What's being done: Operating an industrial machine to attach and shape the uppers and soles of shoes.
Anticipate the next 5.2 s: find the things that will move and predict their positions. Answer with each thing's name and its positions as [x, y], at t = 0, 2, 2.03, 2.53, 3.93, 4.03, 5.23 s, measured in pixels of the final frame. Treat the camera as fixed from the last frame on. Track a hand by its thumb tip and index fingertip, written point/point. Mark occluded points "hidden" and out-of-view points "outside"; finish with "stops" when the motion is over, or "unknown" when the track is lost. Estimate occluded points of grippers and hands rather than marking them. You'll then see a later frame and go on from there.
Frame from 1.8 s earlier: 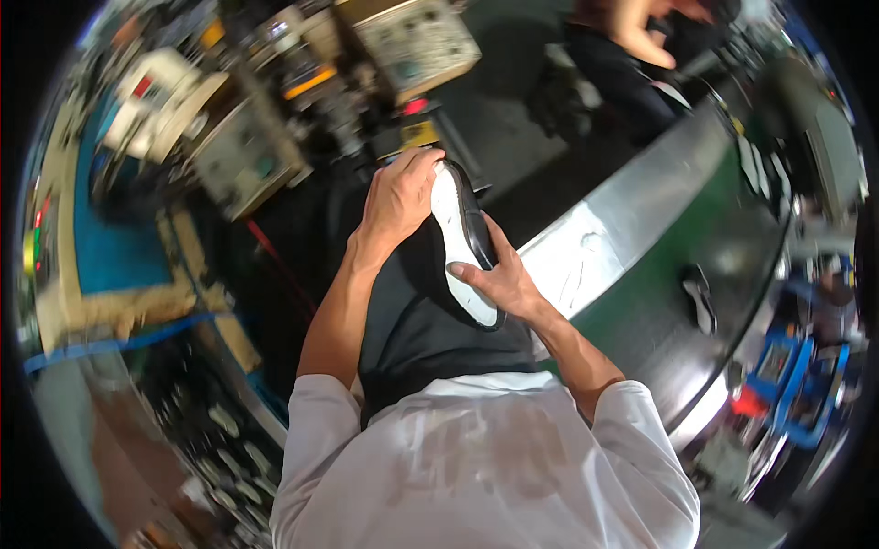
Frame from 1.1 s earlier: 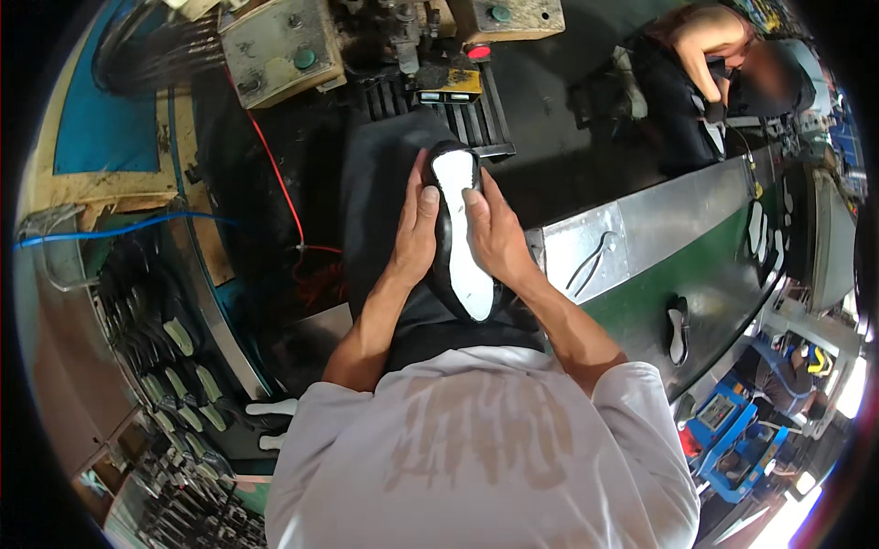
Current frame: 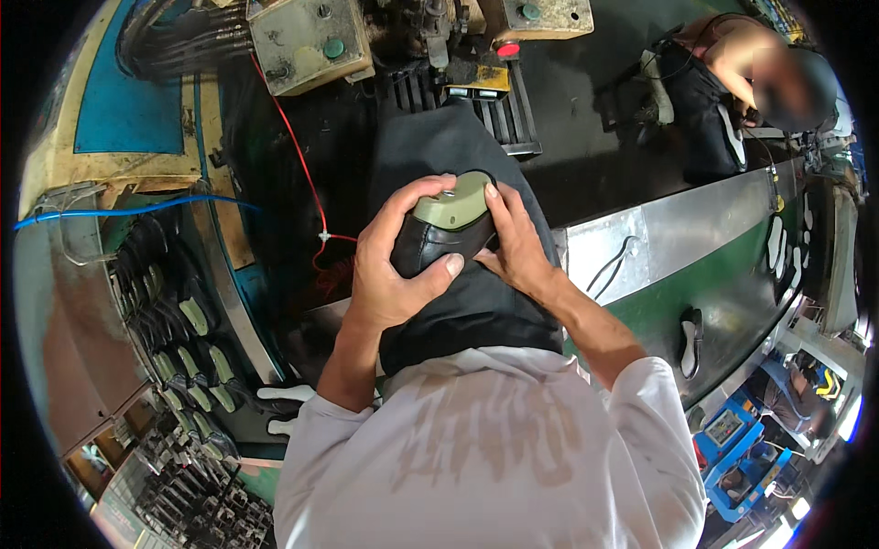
black shoe with white insole: [445, 226] [402, 185] [401, 184] [409, 178] outside outside outside
left hand: [452, 256]/[439, 186] [384, 155]/[356, 131] [387, 156]/[355, 132] [370, 142]/[371, 133] [435, 148]/[430, 129] [433, 148]/[428, 128] [408, 142]/[407, 123]
right hand: [472, 252]/[482, 185] [447, 255]/[405, 235] [448, 256]/[406, 236] [466, 252]/[421, 225] outside outside outside

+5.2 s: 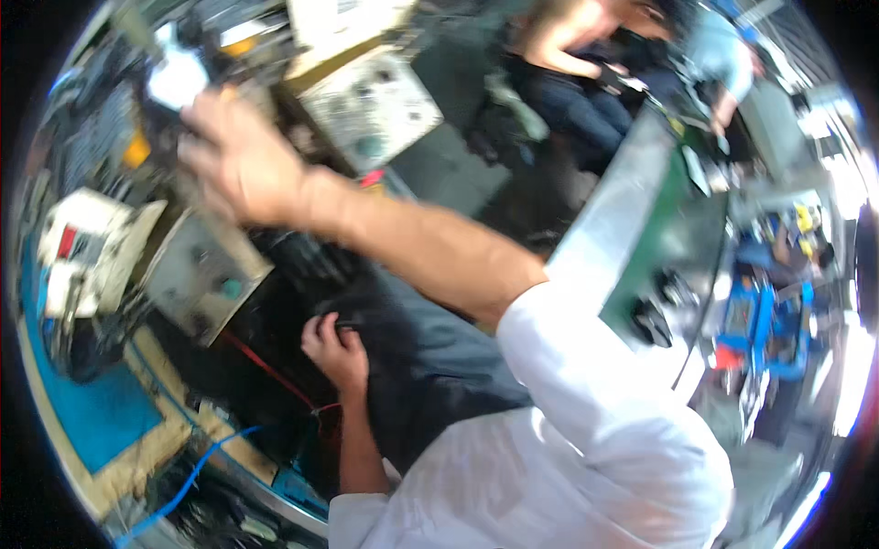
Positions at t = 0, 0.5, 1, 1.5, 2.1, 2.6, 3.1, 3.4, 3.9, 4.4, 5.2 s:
black shoe with white insole: [179, 85] [177, 87] [177, 87] [177, 87] [177, 87] [177, 87] [177, 87] [177, 87] [177, 87] [236, 175] [257, 401]
black shoe with white insole: [652, 323] [652, 323] [652, 321] [621, 347] [450, 389] [446, 434] [441, 384] [431, 363] [453, 349] [355, 181] [234, 154]
left hand: [340, 334]/[330, 320] [319, 335]/[312, 319] [273, 381]/[267, 366] [512, 301]/[512, 279] [416, 402]/[412, 379] [458, 434]/[425, 399] [385, 335]/[357, 303] [361, 313]/[352, 298] [301, 287]/[300, 275] [215, 156]/[224, 142] [214, 386]/[267, 328]
right hand: [210, 192]/[193, 160] [626, 359]/[633, 342] [637, 333]/[651, 311] [596, 345]/[599, 336] [454, 385]/[444, 311] [448, 381]/[430, 344] [455, 393]/[442, 322] [462, 393]/[437, 376] [475, 374]/[455, 348] [415, 266]/[385, 216] [266, 234]/[231, 184]

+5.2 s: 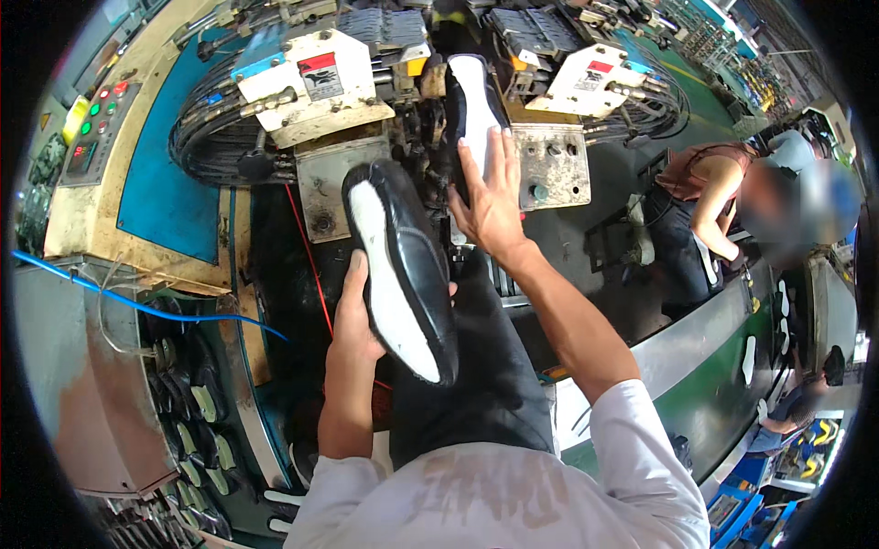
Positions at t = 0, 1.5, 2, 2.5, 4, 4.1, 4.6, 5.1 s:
black shoe with white insole: [400, 272] [470, 345] [502, 371] [503, 373] [498, 371] [495, 371] [481, 368] [483, 368]
metal lasting pliers: [582, 419] [582, 419] [582, 419] [582, 419] [582, 419] [582, 419] [582, 419] [607, 399]
left hand: [349, 246]/[420, 243] [393, 306]/[374, 281] [451, 370]/[449, 346] [450, 365]/[448, 347] [415, 365]/[434, 346] [414, 365]/[436, 344] [441, 395]/[445, 364] [451, 398]/[451, 366]
right hand: [455, 188]/[463, 137] [480, 359]/[462, 316] [474, 360]/[469, 346] [472, 359]/[470, 348] [467, 359]/[469, 347] [467, 357]/[468, 345] [524, 354]/[524, 341] [595, 402]/[610, 402]

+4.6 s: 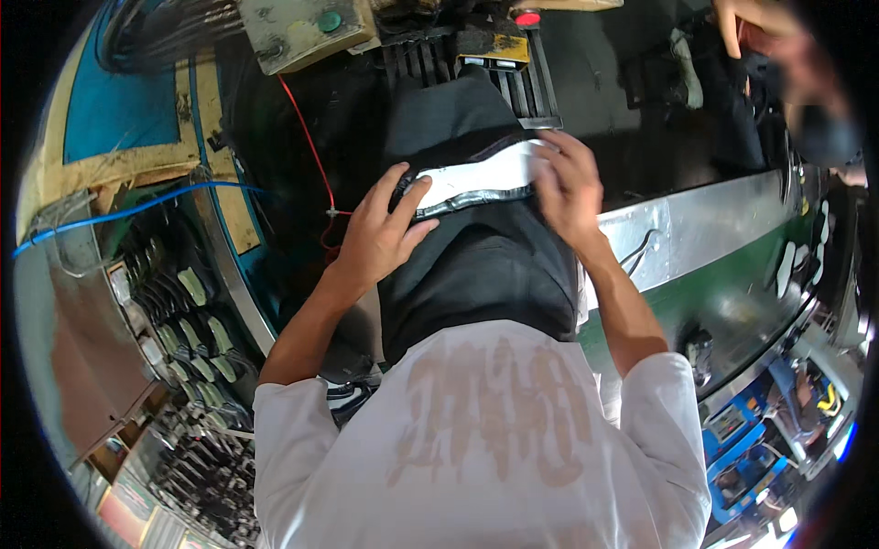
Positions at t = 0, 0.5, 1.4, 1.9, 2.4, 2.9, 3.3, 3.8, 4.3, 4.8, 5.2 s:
black shoe with white insole: [471, 178] [486, 178] [488, 147] [492, 150] [497, 150] [491, 151] [484, 155] [489, 155] [487, 154] [483, 156] [478, 159]
metal lasting pliers: [636, 251] [643, 255] [512, 221] [521, 214] [529, 198] [514, 196] [507, 179] [498, 221] [503, 226] [505, 209] [525, 157]
left hand: [428, 226]/[427, 181] [442, 229]/[434, 183] [495, 237]/[440, 186] [475, 217]/[450, 184] [479, 218]/[448, 177] [481, 209]/[442, 171] [488, 228]/[441, 179] [494, 248]/[442, 182] [490, 266]/[439, 179] [492, 263]/[441, 180] [491, 253]/[442, 176]
right hand: [540, 170]/[540, 153] [631, 255]/[647, 260] [532, 237]/[535, 218] [540, 230]/[556, 223] [541, 212]/[557, 205] [525, 203]/[542, 191] [515, 204]/[534, 200] [509, 234]/[527, 231] [511, 254]/[532, 248] [548, 225]/[546, 204] [545, 183]/[554, 164]

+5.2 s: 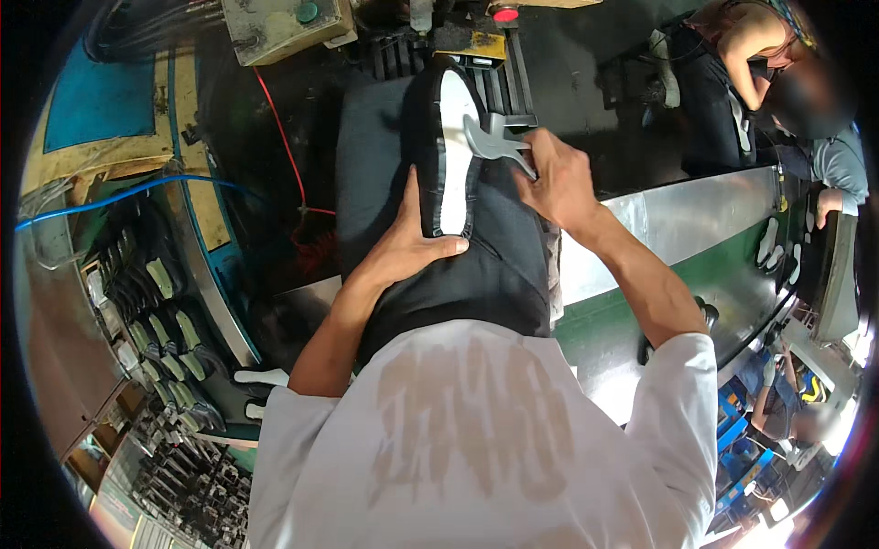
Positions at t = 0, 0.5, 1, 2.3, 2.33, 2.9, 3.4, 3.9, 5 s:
black shoe with white insole: [453, 151] [450, 153] [451, 149] [470, 201] [474, 200] [332, 228] [291, 458] [278, 410] [278, 410]
metal lasting pliers: [500, 145] [479, 116] [482, 123] hidden hidden hidden hidden hidden hidden
left hand: [463, 245]/[415, 166] [463, 241]/[419, 166] [460, 237]/[417, 159] [452, 253]/[441, 161] [458, 257]/[448, 163] [311, 288]/[276, 247] [294, 459]/[284, 471] [308, 451]/[305, 456] outside
right hand: [520, 174]/[529, 155] [516, 140]/[519, 124] [526, 153]/[529, 136] [544, 118]/[515, 94] [543, 109]/[513, 87] [446, 111]/[440, 105] [419, 116]/[412, 112] [419, 144]/[408, 135] [456, 122]/[447, 115]

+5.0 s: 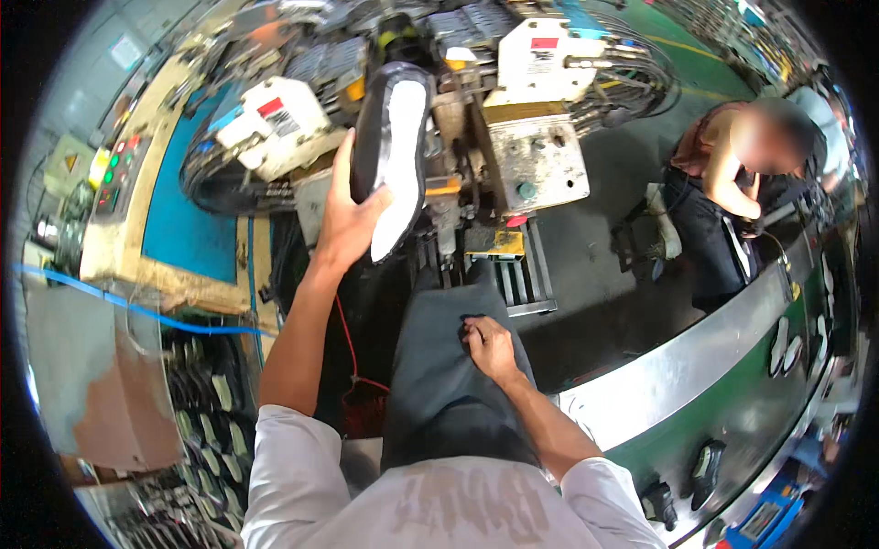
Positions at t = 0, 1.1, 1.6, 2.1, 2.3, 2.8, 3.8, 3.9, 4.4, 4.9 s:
black shoe with white insole: [394, 158] outside outside hidden hidden hidden hidden hidden hidden hidden
black shoe with white insole: hidden hidden hidden hidden [658, 511] [658, 511] [608, 490] [606, 455] [471, 384] [465, 388]
left hand: [383, 189]/[348, 135] outside outside outside [301, 440]/[304, 427] [489, 372]/[507, 371] [589, 419]/[600, 411] [606, 385]/[612, 380] [454, 318]/[457, 301] [435, 331]/[439, 306]
right hand: [471, 329]/[465, 323] [443, 326]/[438, 323] [449, 323]/[443, 320] [447, 370]/[436, 358] [518, 379]/[514, 364] [628, 536]/[659, 524] [590, 502]/[613, 496] [581, 487]/[621, 470] [471, 420]/[504, 373] [465, 420]/[493, 373]

